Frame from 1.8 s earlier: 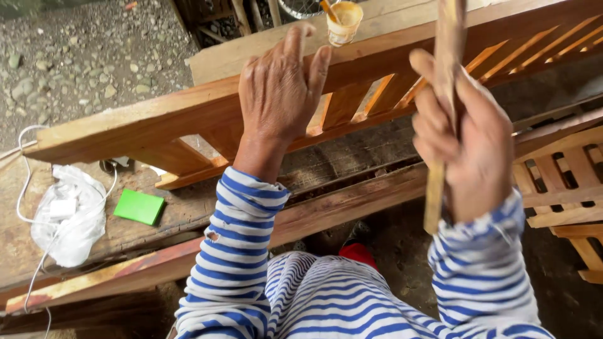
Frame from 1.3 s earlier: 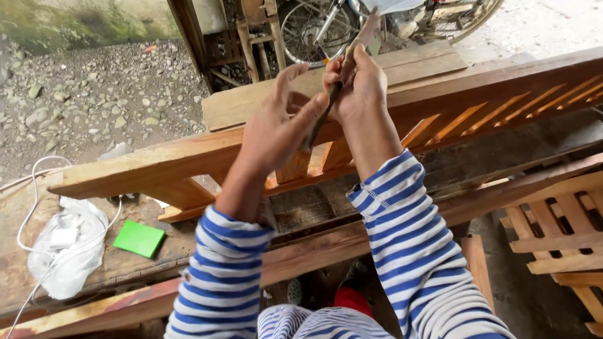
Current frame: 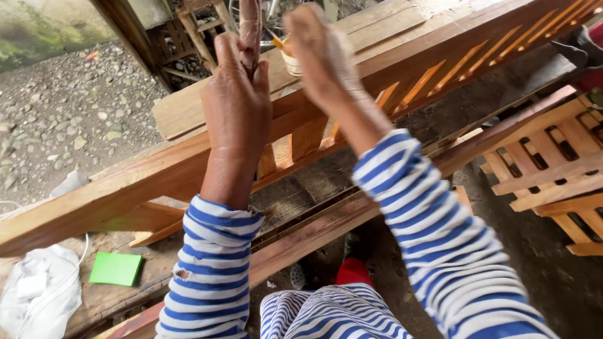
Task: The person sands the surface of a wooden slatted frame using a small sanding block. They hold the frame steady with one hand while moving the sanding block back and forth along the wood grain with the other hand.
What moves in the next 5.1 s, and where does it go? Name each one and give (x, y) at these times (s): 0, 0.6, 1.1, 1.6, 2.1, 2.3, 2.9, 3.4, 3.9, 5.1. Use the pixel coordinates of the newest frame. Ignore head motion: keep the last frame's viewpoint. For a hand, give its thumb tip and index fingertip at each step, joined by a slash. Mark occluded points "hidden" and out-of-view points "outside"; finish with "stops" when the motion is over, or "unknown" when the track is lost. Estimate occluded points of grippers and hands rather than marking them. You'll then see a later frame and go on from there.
sandpaper-wrapped wooden sanding stick: (250, 42) (218, 40) (307, 234) (304, 176) (297, 162) (301, 168) (298, 168) (300, 171) (296, 171) (304, 168)
long varnished wooden slatted frame: (297, 122) (344, 101) (365, 103) stops
left hand: (262, 60)/(245, 53) (226, 52)/(193, 14) (323, 253)/(304, 235) (315, 191)/(298, 177) (309, 170)/(289, 153) (314, 176)/(295, 160) (308, 181)/(291, 159) (307, 189)/(294, 168) (304, 200)/(295, 165) (312, 179)/(299, 155)
right hand: (292, 19)/(288, 32) (338, 89)/(368, 68) (339, 94)/(361, 62) (338, 94)/(371, 66) (337, 94)/(373, 62) (336, 96)/(378, 67) (333, 98)/(375, 69) stops

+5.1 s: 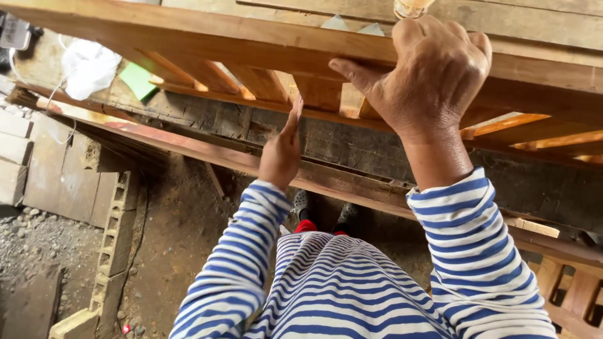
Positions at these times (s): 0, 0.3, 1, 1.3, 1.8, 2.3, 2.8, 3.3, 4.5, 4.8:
sandpaper-wrapped wooden sanding stick: (296, 115) (296, 102) (288, 129) (294, 104) (295, 107) (289, 118) (296, 117) (291, 141) (296, 102) (290, 124)
left hand: (296, 130)/(299, 99) (297, 118)/(298, 91) (286, 152)/(282, 127) (298, 114)/(295, 97) (294, 124)/(295, 99) (283, 138)/(288, 107) (297, 135)/(294, 110) (287, 152)/(296, 135) (295, 121)/(299, 96) (286, 151)/(286, 120)
right hand: (324, 62)/(403, 62) (324, 61)/(403, 52) (328, 62)/(397, 34) (325, 69)/(408, 64) (327, 67)/(407, 62) (323, 72)/(402, 66) (323, 64)/(399, 64) (327, 65)/(402, 65) (326, 65)/(406, 69) (330, 66)/(411, 74)

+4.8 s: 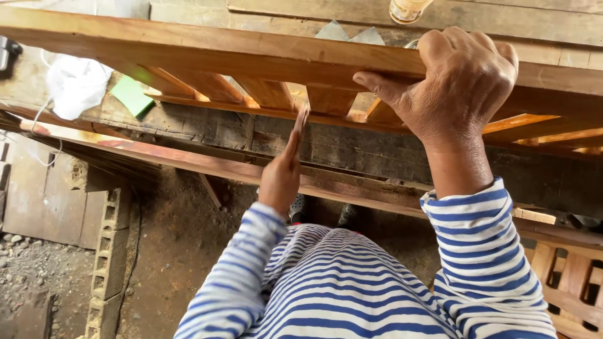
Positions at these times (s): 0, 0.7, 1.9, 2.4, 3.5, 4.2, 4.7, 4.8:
sandpaper-wrapped wooden sanding stick: (299, 130) (350, 122) (266, 200) (278, 149) (301, 121) (301, 109) (302, 116) (304, 108)
long varnished wooden slatted frame: (377, 99) (380, 102) (373, 87) (328, 83) (385, 94) (378, 80) (381, 78) (382, 77)
left hand: (296, 157)/(295, 126) (342, 147)/(350, 115) (264, 227)/(264, 199) (277, 176)/(272, 146) (297, 154)/(298, 112) (305, 128)/(301, 101) (296, 140)/(302, 103) (305, 126)/(304, 98)
right hand: (350, 72)/(434, 76) (347, 70)/(424, 63) (375, 69)/(431, 72) (417, 26)/(446, 75) (369, 84)/(404, 37) (365, 91)/(413, 57) (366, 89)/(415, 60) (365, 88)/(418, 61)

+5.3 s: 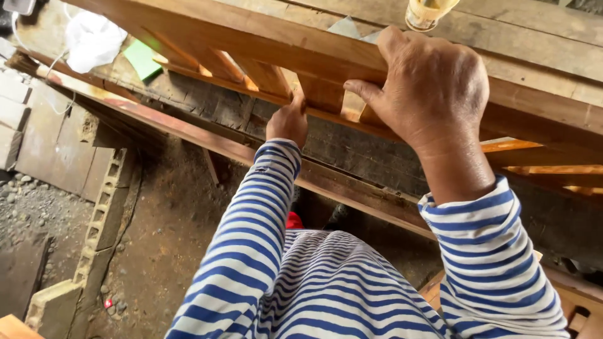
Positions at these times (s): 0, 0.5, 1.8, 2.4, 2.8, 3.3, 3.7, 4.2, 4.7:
sandpaper-wrapped wooden sanding stick: (298, 96) (300, 99) (295, 117) (296, 115) (297, 118) (293, 125) (290, 123) (291, 122) (290, 178)
left hand: (298, 114)/(301, 90) (302, 111)/(302, 105) (291, 140)/(297, 102) (298, 132)/(296, 106) (294, 146)/(293, 112) (292, 150)/(292, 116) (287, 141)/(290, 110) (282, 155)/(296, 107) (280, 201)/(284, 172)

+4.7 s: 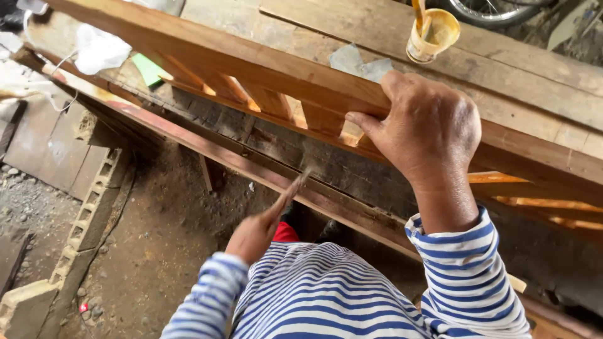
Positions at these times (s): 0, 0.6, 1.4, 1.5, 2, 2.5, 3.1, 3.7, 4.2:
sandpaper-wrapped wooden sanding stick: (287, 196) (234, 138) (250, 104) (252, 101) (246, 109) (246, 120) (238, 127) (243, 118) (246, 119)
long varnished wooden slatted frame: (366, 105) (332, 105) (318, 97) (316, 97) (344, 96) (352, 102) (349, 102) (344, 96) (345, 94)
left hand: (276, 218)/(283, 189) (237, 167)/(231, 142) (248, 120)/(253, 95) (250, 118)/(256, 94) (243, 125)/(251, 97) (244, 137)/(245, 111) (234, 147)/(246, 108) (239, 138)/(247, 103) (240, 147)/(241, 119)
right hand: (352, 119)/(397, 107) (343, 116)/(409, 119) (326, 98)/(380, 91) (323, 95)/(383, 100) (314, 94)/(376, 105) (315, 91)/(375, 88) (309, 95)/(374, 98) (317, 95)/(382, 103) (316, 94)/(382, 104)

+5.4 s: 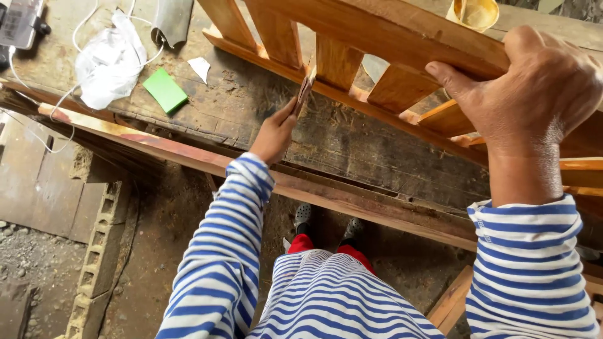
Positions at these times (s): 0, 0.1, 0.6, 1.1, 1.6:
long varnished wooden slatted frame: (415, 75) (416, 75) (410, 85) (424, 77) (437, 75)
left hand: (295, 115)/(296, 97) (291, 121)/(292, 103) (305, 99)/(306, 73) (302, 104)/(304, 84) (291, 125)/(297, 92)
right hand: (428, 65)/(512, 73) (429, 65)/(514, 73) (424, 77)/(509, 82) (416, 77)/(505, 87) (415, 81)/(502, 91)

